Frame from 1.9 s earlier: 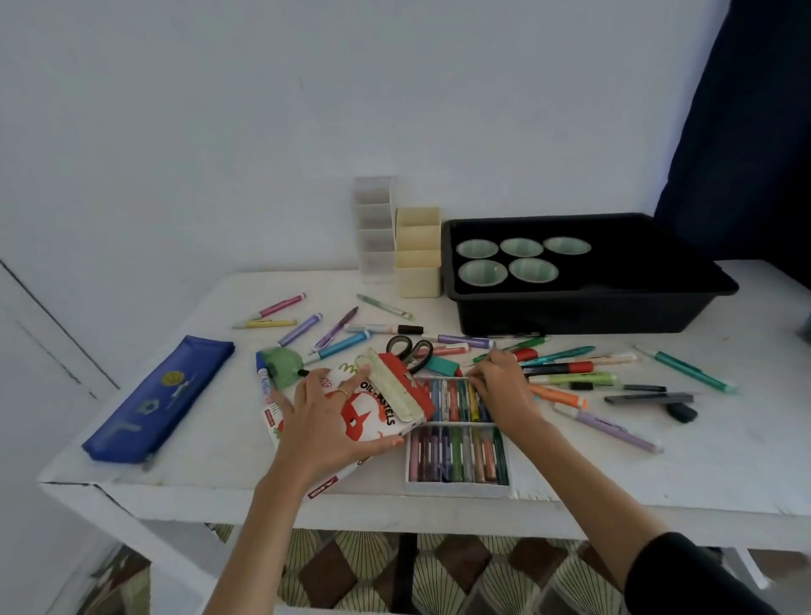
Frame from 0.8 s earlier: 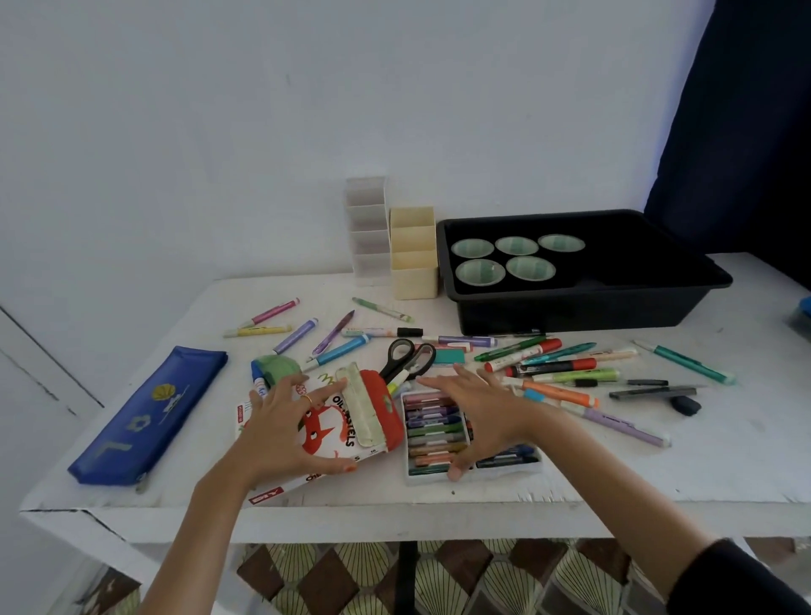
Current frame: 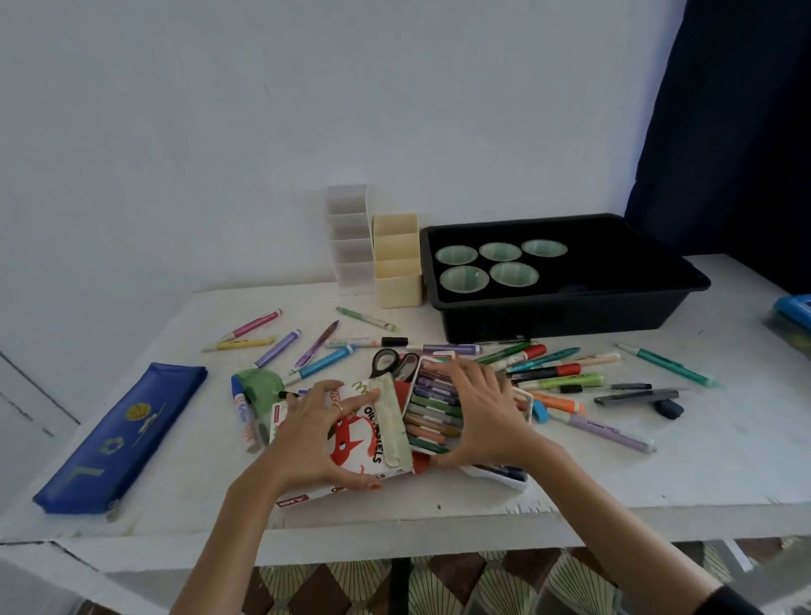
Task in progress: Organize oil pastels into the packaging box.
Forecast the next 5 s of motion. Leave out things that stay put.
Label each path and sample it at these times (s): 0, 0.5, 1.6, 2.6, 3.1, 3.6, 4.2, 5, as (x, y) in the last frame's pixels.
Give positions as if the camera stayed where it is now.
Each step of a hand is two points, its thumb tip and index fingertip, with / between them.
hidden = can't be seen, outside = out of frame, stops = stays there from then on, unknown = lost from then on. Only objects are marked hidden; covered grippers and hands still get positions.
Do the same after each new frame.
red and white oil pastels box: (345, 440) (354, 435) (397, 428) (467, 382) (467, 369) (468, 364) (471, 365) (478, 356)
left hand: (381, 482)/(377, 391) (391, 478)/(392, 392) (434, 476)/(429, 386) (525, 404)/(433, 328) (460, 330)/(435, 289) (437, 333)/(444, 308) (435, 313)/(435, 307) (452, 401)/(422, 360)
right hand: (426, 455)/(437, 358) (434, 474)/(422, 380) (486, 403)/(481, 402) (468, 364)/(463, 317) (479, 331)/(472, 329) (488, 315)/(489, 311) (514, 339)/(516, 327) (518, 412)/(524, 390)

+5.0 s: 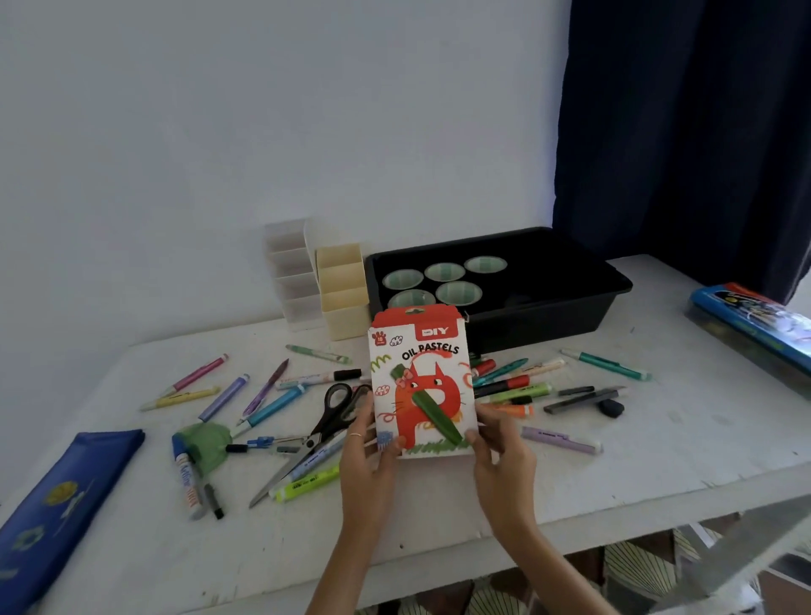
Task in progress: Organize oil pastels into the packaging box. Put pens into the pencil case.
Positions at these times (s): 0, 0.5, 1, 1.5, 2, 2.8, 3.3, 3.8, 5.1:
red and white oil pastels box: (422, 384) (586, 338) (742, 380) (762, 360) (761, 353) (686, 347) hidden hidden hidden
blue mesh pencil case: (53, 514) (53, 514) (53, 514) (53, 514) (53, 514) (53, 514) (53, 514) (37, 510) (122, 422)
left hand: (404, 431)/(371, 393) (560, 383)/(528, 349) (720, 406)/(690, 385) (729, 397)/(693, 379) (727, 393)/(696, 370) (438, 427)/(440, 408) (108, 518)/(111, 490) (53, 546)/(30, 535) (55, 465)/(56, 416)
right hand: (471, 433)/(473, 410) (641, 385)/(641, 360) (796, 421)/(787, 394) (750, 408)/(760, 392) (747, 412)/(753, 382) (473, 432)/(457, 427) (204, 478)/(178, 483) (148, 505)/(118, 514) (222, 369)/(200, 370)

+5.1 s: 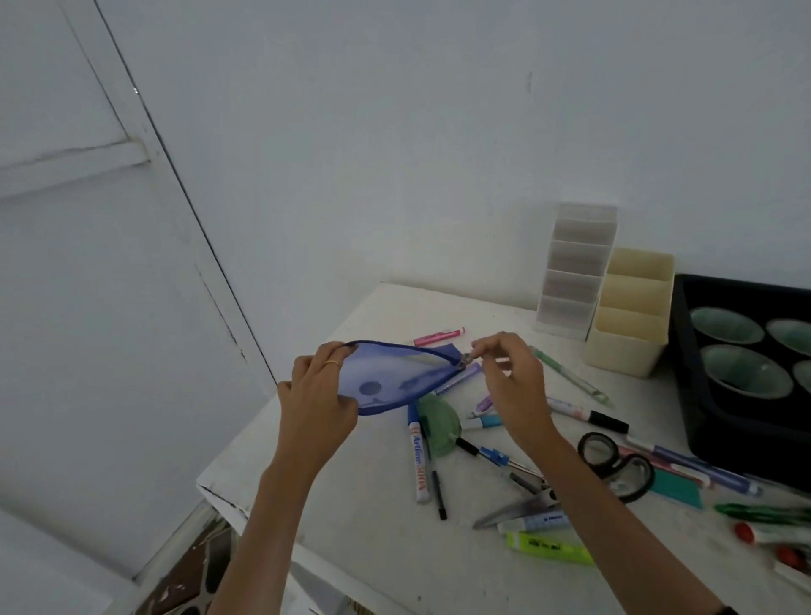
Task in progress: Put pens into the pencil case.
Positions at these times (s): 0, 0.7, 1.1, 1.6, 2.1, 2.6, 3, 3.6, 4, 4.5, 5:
blue mesh pencil case: (390, 377) (357, 365) (400, 370) (397, 366) (388, 357) (382, 355) (413, 364) (447, 359) (457, 362) (478, 371) (460, 384)
green translucent protractor: (438, 425) (431, 368) (401, 371) (400, 374) (390, 362) (383, 361) (403, 373) (449, 366) (459, 368) hidden hidden
purple pen: (483, 406) (483, 406) (483, 406) (492, 393) (502, 380) (483, 321) (399, 361) (450, 362) (461, 363) (480, 376) (461, 388)
light green pen: (569, 375) (569, 375) (569, 375) (569, 375) (569, 375) (569, 375) (569, 375) (569, 375) (564, 371) (499, 351) (477, 394)
left hand: (336, 391)/(346, 347) (323, 386)/(329, 342) (367, 384)/(377, 340) (370, 375)/(370, 332) (355, 371)/(356, 324) (358, 368)/(354, 328) (382, 373)/(386, 326) (414, 371)/(420, 323) (426, 374)/(431, 327) (450, 381)/(457, 337) (424, 395)/(432, 343)
right hand: (488, 363)/(473, 359) (447, 358)/(454, 350) (419, 365)/(413, 358) (441, 357)/(426, 352) (487, 376)/(508, 378) (481, 337)/(494, 323) (433, 366)/(424, 353) (566, 356)/(566, 345) (577, 373)/(576, 366) (514, 358)/(500, 347) (562, 378)/(552, 368)

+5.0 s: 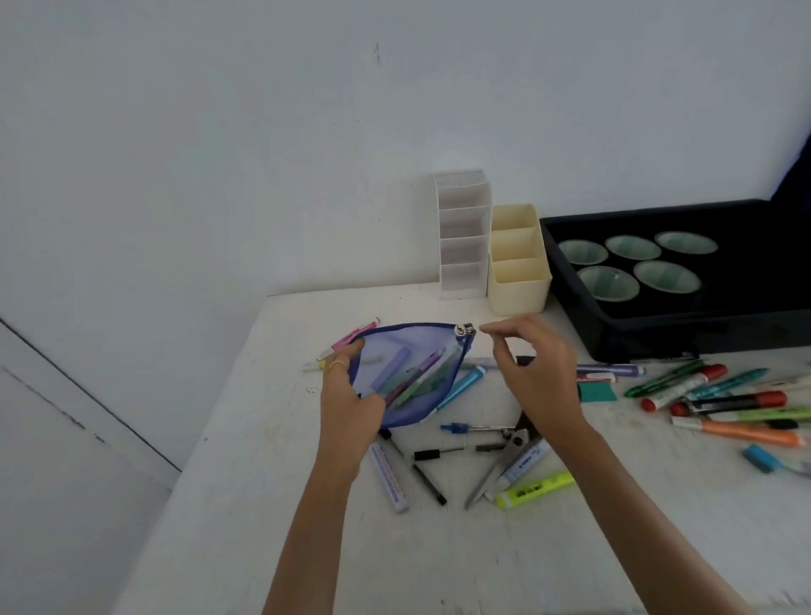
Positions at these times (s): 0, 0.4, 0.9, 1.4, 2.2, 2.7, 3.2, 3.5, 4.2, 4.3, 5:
blue mesh pencil case: (405, 373) (393, 391) (400, 384) (469, 400) (532, 380) (603, 376) (632, 393) (652, 402) (738, 444) (739, 447) (691, 394)
purple pen: (413, 377) (405, 392) (412, 385) hidden hidden hidden hidden hidden hidden hidden hidden
light green pen: (426, 377) (410, 406) (420, 406) (488, 401) (606, 392) (751, 381) outside outside outside outside outside
blue and silver compass: (473, 429) (466, 426) (496, 330) (476, 407) (540, 379) (601, 371) (616, 382) (636, 389) hidden hidden hidden
dark green pen: (664, 378) (664, 378) (664, 378) (664, 378) (664, 378) (664, 378) (713, 380) outside (753, 452) (743, 457) (701, 397)
left hand: (373, 398)/(364, 342) (367, 418)/(350, 361) (376, 413)/(359, 354) (445, 415)/(439, 356) (492, 395)/(497, 337) (569, 377)/(562, 332) (609, 427)/(580, 359) (633, 436)/(599, 367) (708, 465)/(693, 395) (702, 471)/(692, 397) (659, 421)/(640, 351)
right hand: (497, 333)/(487, 327) (463, 421)/(455, 405) (491, 331)/(512, 302) (483, 388)/(482, 378) (638, 387)/(628, 376) (688, 389)/(652, 357) (715, 382)/(703, 371) outside (767, 439)/(755, 424) (753, 453)/(746, 439) (778, 376)/(744, 352)

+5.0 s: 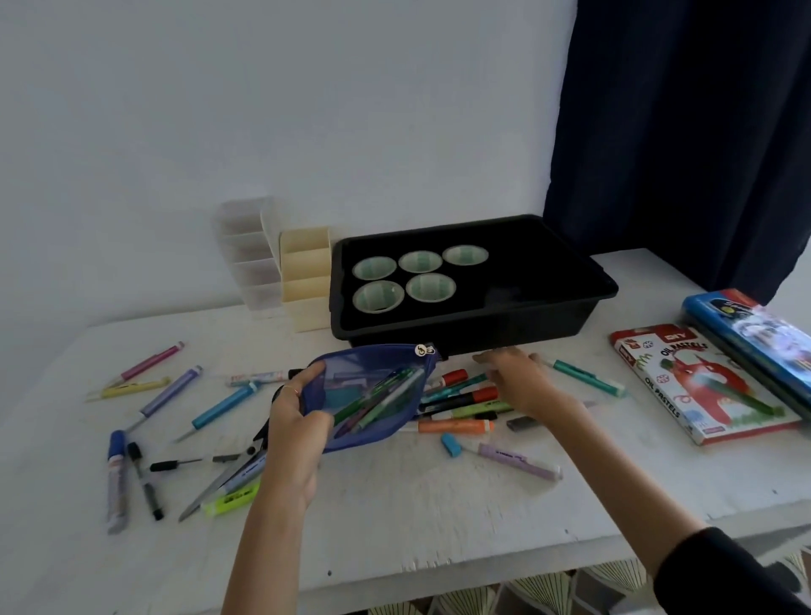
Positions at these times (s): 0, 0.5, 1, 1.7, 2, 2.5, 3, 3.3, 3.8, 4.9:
blue mesh pencil case: (366, 396) (366, 390) (386, 400) (354, 421) (356, 427) (407, 421) (436, 408) (438, 402) (454, 394) (493, 391)
light green pen: (389, 399) (390, 395) (399, 419) (377, 430) (376, 436) hidden hidden hidden hidden hidden
dark green pen: (365, 398) (369, 393) (381, 411) (351, 430) (352, 436) hidden hidden hidden hidden hidden
teal pen: (456, 388) (460, 370) (414, 382) (381, 411) (382, 418) (417, 421) (459, 403) (459, 398) (477, 391) (512, 391)
small blue sharpener: (451, 445) (451, 445) (451, 445) (451, 445) (452, 443) (437, 396) (424, 433) (426, 428) (444, 418) (485, 417)
flat dark gray case: (530, 421) (530, 421) (530, 421) (530, 421) (530, 421) (530, 421) (530, 421) (545, 416) (576, 355) (494, 386)
left hand: (327, 422)/(326, 361) (334, 420)/(328, 359) (357, 421)/(355, 368) (316, 454)/(315, 385) (320, 456)/(317, 392) (373, 438)/(372, 379) (394, 428)/(400, 366) (395, 422)/(400, 359) (414, 414)/(417, 353) (454, 411)/(459, 354)
right hand: (491, 371)/(475, 352) (469, 367)/(470, 362) (397, 384)/(395, 361) (462, 403)/(453, 392) (441, 444)/(441, 427) (429, 402)/(429, 379) (572, 382)/(579, 370) (580, 395)/(621, 404) (628, 336)/(639, 324) (568, 424)/(565, 402)

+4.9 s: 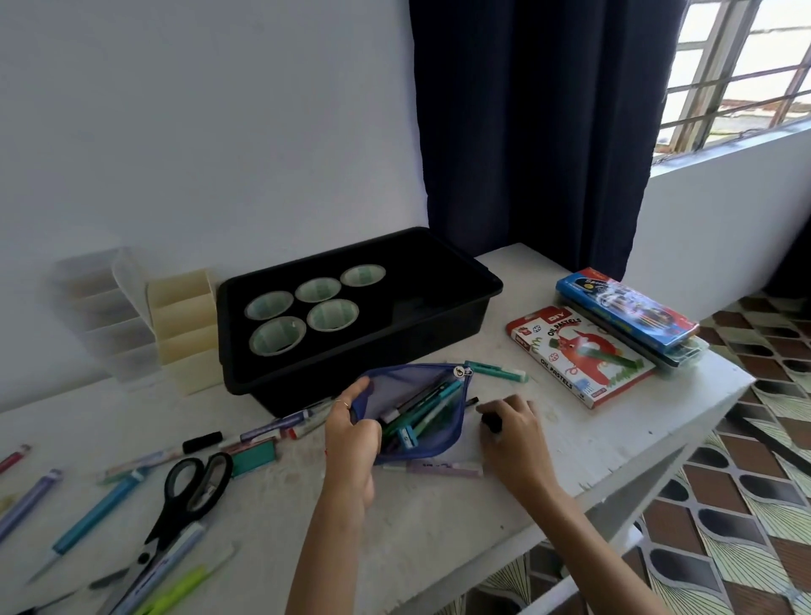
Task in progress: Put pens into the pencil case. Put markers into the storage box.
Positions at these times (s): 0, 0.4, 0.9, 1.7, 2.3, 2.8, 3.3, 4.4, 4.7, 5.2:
blue mesh pencil case: (409, 410) (401, 413) (405, 407) (354, 423) (404, 414) (374, 353) (329, 338) (344, 346) (348, 340) (348, 340)
small blue sharpener: (407, 437) (407, 440) (409, 438) (342, 448) hidden hidden hidden hidden hidden hidden
small black eraser: (492, 421) (428, 391) hidden hidden hidden hidden hidden hidden hidden hidden
teal marker: (494, 370) (494, 370) (494, 370) (494, 370) (494, 370) (494, 370) hidden hidden (483, 368) (436, 365)
left hand: (374, 441)/(370, 380) (370, 441)/(369, 384) (362, 440)/(367, 380) (430, 368)/(418, 368) (345, 396)/(342, 406) (259, 341)/(252, 347) (240, 339)/(236, 342) (277, 377)/(276, 369) (330, 411)/(332, 402) (325, 444)/(323, 433)
right hand: (485, 421)/(478, 400) (418, 396)/(421, 380) (469, 381)/(448, 355) (439, 387)/(431, 375) (461, 386)/(456, 379) (459, 315)/(455, 298) (395, 310)/(388, 301) (423, 327)/(408, 321) (502, 371)/(496, 355) (450, 361)/(449, 348)

